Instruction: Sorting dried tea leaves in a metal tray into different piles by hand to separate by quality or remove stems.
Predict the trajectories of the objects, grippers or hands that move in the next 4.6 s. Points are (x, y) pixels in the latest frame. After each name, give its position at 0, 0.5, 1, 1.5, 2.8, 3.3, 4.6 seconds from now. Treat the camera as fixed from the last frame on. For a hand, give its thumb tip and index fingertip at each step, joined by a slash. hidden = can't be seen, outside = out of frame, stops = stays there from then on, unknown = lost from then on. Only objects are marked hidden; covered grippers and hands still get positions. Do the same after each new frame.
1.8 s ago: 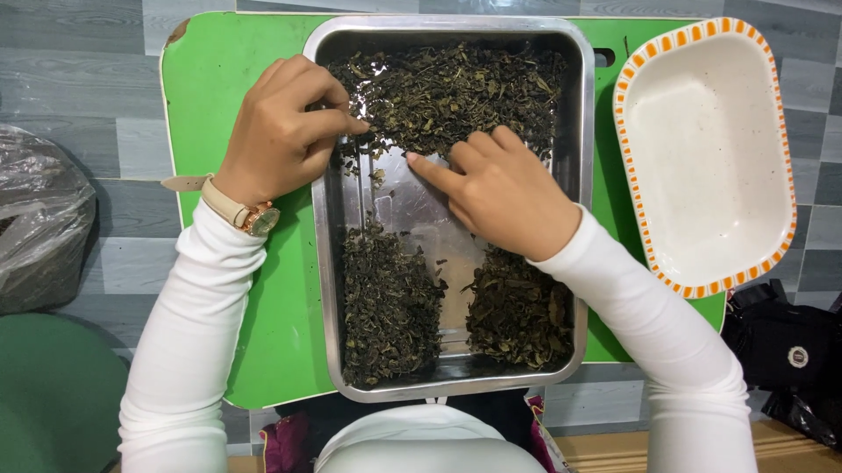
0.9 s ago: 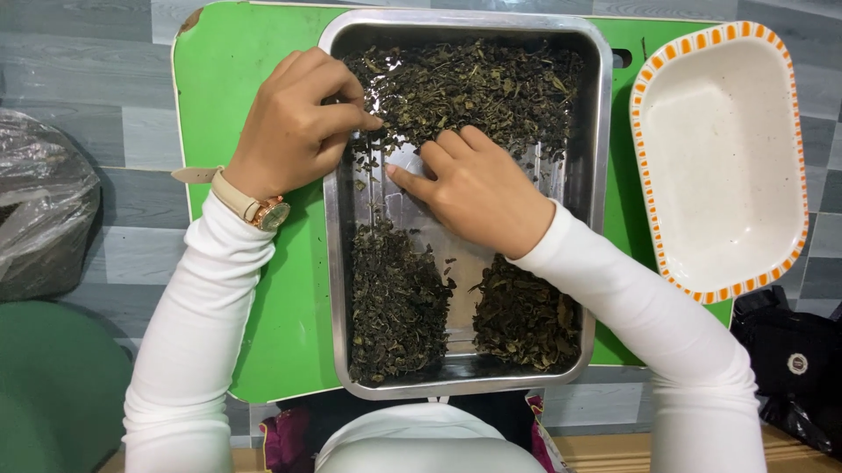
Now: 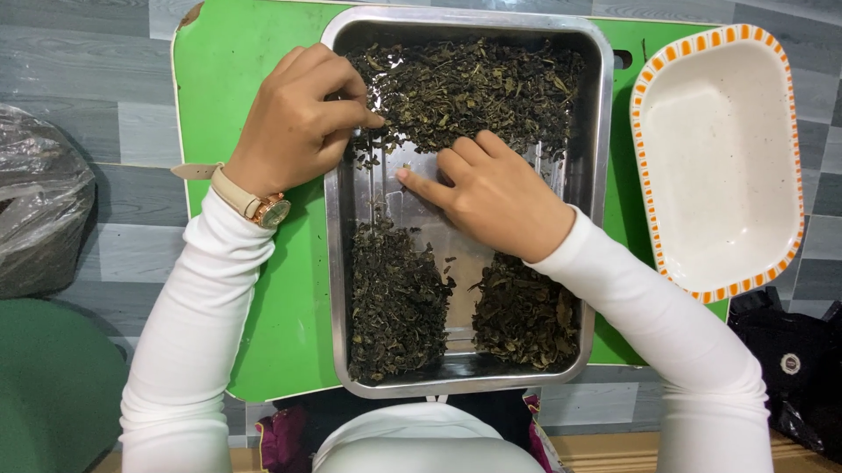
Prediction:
right hand: (436, 190)/(400, 175) (419, 173)/(389, 155) (433, 186)/(400, 166) (448, 194)/(417, 173) (512, 222)/(489, 208) (549, 237)/(523, 210) (492, 227)/(503, 216)

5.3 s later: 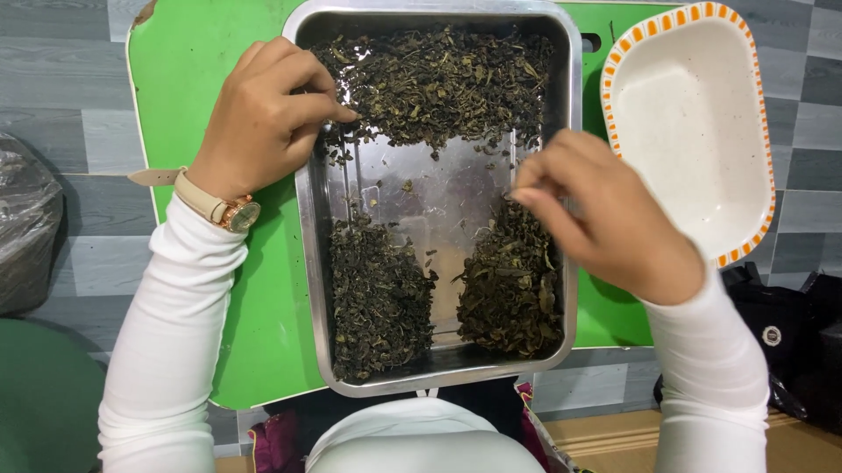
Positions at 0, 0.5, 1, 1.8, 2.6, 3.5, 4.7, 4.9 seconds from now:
left hand: (321, 93)/(351, 118) (337, 99)/(349, 120) (332, 97)/(357, 115) (342, 98)/(352, 118) (355, 152)/(373, 144) (357, 208)/(376, 219) (373, 168)/(389, 151) (365, 153)/(389, 146)

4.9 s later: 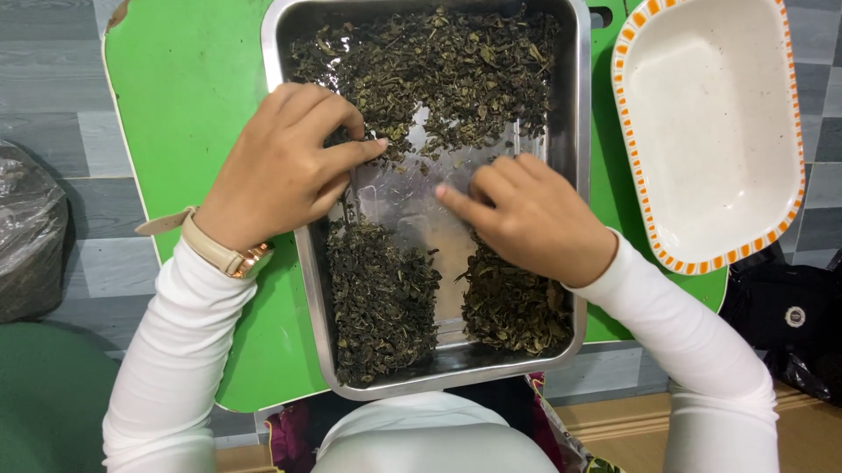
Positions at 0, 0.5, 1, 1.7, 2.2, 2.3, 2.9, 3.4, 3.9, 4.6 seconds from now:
left hand: (355, 152)/(379, 144) (357, 129)/(359, 144) (354, 128)/(358, 144) (346, 126)/(355, 144) (344, 125)/(351, 143) (345, 125)/(350, 143) (346, 126)/(349, 144) stops
right hand: (467, 203)/(439, 187) (476, 209)/(438, 190) (453, 210)/(412, 194) (459, 198)/(423, 176) (459, 194)/(425, 173) (450, 204)/(415, 192) (472, 171)/(447, 157) (449, 215)/(421, 197) (441, 212)/(404, 201) (434, 224)/(410, 206)

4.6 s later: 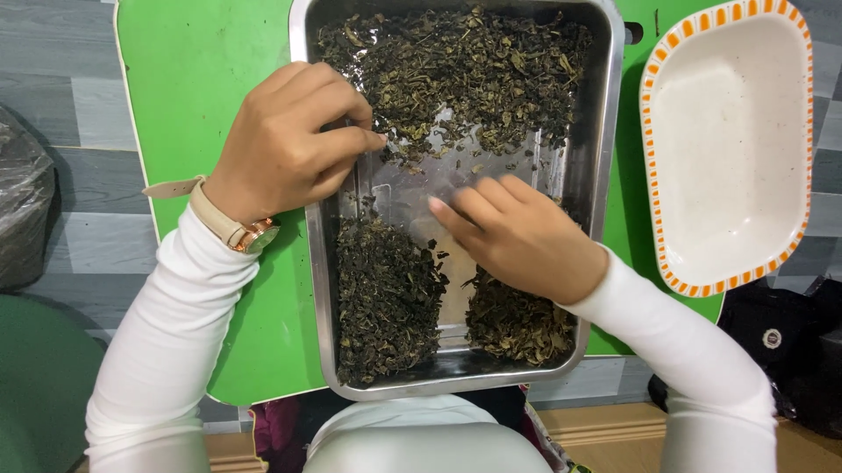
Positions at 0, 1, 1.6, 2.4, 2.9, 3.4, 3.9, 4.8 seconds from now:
left hand: (380, 123)/(375, 142) (371, 120)/(375, 141) (366, 120)/(371, 143) (373, 121)/(372, 143) (370, 120)/(373, 144) (370, 123)/(371, 146) (370, 122)/(368, 146) (373, 180)/(398, 157)
right hand: (451, 225)/(430, 205) (503, 187)/(476, 155) (494, 196)/(461, 155) (498, 203)/(464, 170) (475, 209)/(443, 177) (444, 214)/(405, 192) (444, 224)/(412, 207) (480, 170)/(457, 146)

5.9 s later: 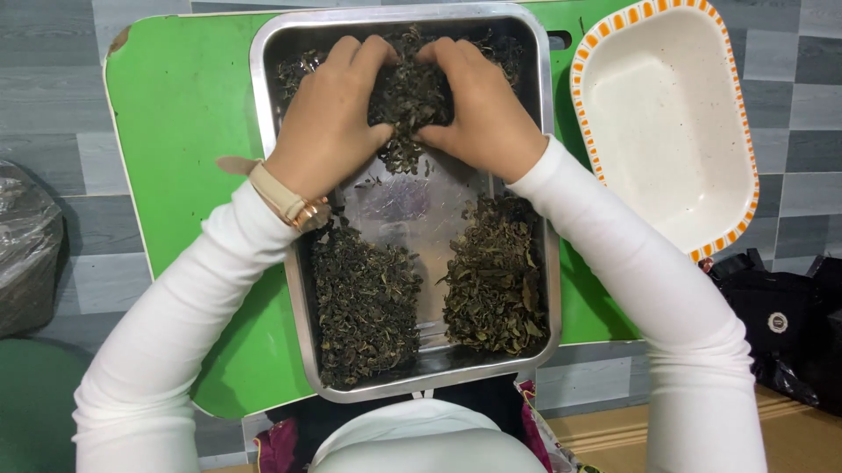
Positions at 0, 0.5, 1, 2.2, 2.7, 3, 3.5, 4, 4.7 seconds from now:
left hand: (382, 129)/(388, 65) (372, 134)/(394, 89) (349, 173)/(395, 127) (365, 199)/(393, 176) (364, 189)/(380, 185) (365, 191)/(379, 187) (364, 189)/(377, 189) stops
right hand: (424, 137)/(420, 66) (473, 135)/(449, 95) (444, 176)/(418, 126) (466, 178)/(442, 168) (435, 232)/(431, 225) (461, 198)/(432, 187) (436, 232)/(439, 222) (425, 237)/(392, 229) (422, 254)/(414, 242)

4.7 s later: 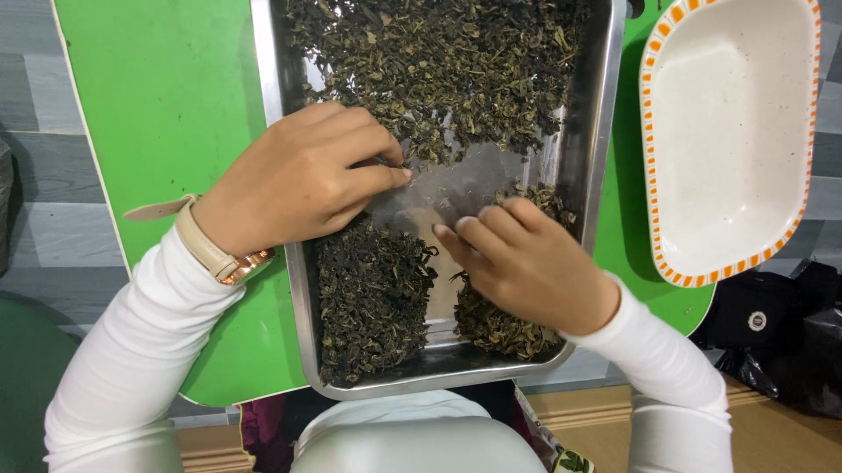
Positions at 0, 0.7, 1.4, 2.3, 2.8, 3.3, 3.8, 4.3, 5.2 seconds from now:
right hand: (446, 252)/(440, 239) (427, 293)/(414, 248) (454, 261)/(429, 242) (458, 275)/(426, 229) (481, 204)/(458, 163) (451, 246)/(420, 212) (471, 182)/(433, 161) (464, 204)/(447, 187) (470, 199)/(432, 182)

